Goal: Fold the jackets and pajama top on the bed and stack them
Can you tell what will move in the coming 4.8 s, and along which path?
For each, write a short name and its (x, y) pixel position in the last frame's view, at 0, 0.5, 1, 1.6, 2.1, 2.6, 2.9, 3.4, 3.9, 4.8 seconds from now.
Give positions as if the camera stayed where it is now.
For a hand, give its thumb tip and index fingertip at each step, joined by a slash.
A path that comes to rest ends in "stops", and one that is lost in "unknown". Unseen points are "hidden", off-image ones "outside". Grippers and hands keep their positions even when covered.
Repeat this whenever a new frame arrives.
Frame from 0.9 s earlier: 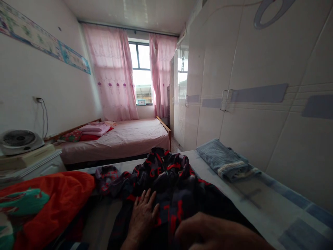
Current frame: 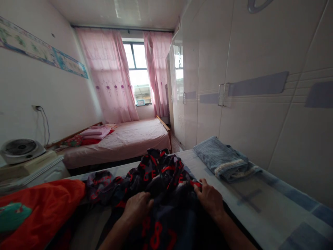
black jacket with red print: (164, 205) (171, 195) (170, 196) (162, 219) (154, 213) (153, 210) (157, 214) (157, 222) (145, 232) (155, 218)
left hand: (152, 200)/(153, 195) (179, 159)/(176, 157) (178, 161)/(176, 160) outside/(137, 237) (96, 185)/(106, 185) (104, 173)/(111, 169) (125, 206)/(133, 197) (106, 221)/(113, 218) (97, 215)/(105, 213) (132, 176)/(130, 174)
right hand: (197, 185)/(199, 181) (202, 185)/(198, 183) (201, 184)/(198, 176) (197, 186)/(192, 178) (196, 188)/(192, 182) (195, 190)/(192, 185) (196, 190)/(192, 185) (185, 199)/(183, 194) (173, 184)/(168, 185) (184, 195)/(181, 191)

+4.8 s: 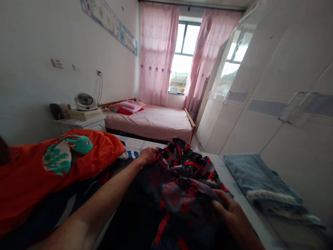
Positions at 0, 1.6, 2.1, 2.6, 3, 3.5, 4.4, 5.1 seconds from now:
black jacket with red print: (177, 201) (178, 201) (174, 192) (175, 195) (180, 206) (177, 200) (173, 177) (168, 171)
left hand: (158, 154)/(156, 151) (171, 232)/(181, 221) unknown
right hand: (213, 198)/(207, 192) (218, 186)/(214, 180) (210, 164)/(211, 167) (226, 177)/(228, 178) (196, 210)/(190, 195) (196, 215)/(187, 199) (186, 143)/(186, 138) (190, 137)/(188, 135)

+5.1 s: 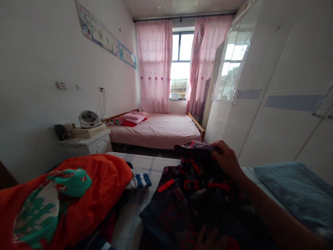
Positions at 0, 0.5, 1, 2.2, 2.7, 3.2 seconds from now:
black jacket with red print: (193, 205) (200, 223) (207, 226) outside hidden hidden
left hand: outside/(236, 246) outside outside outside unknown
right hand: (212, 152)/(209, 149) (258, 224)/(241, 201) outside/(231, 245) outside unknown

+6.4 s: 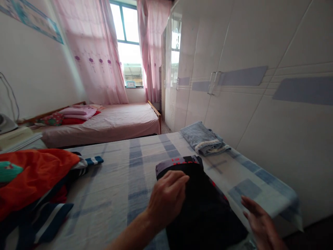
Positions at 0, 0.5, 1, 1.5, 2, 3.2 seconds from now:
black jacket with red print: (198, 205) (195, 199) (195, 202) (209, 190) (247, 177) (250, 175)
left hand: (185, 187)/(193, 179) (194, 215)/(189, 185) (182, 205)/(187, 193) (174, 196)/(180, 181) (175, 195)/(178, 184) (178, 197)/(179, 192)
right hand: (252, 213)/(246, 199) (207, 224)/(202, 215) (205, 187)/(203, 179) (216, 173)/(212, 164) (262, 165)/(255, 165) (216, 155)/(216, 150)

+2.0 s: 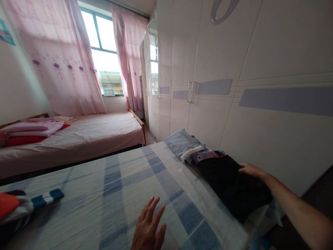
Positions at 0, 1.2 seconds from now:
left hand: (163, 224)/(165, 208) (166, 226)/(167, 218)
right hand: (241, 167)/(236, 168) (201, 162)/(201, 157)

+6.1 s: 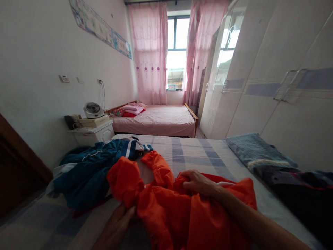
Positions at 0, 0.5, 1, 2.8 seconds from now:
orange jacket: (180, 208) (208, 182) (203, 193) (203, 184)
left hand: (135, 202)/(143, 205) (147, 142)/(149, 137) (154, 156)/(156, 158) (142, 166)/(144, 158)

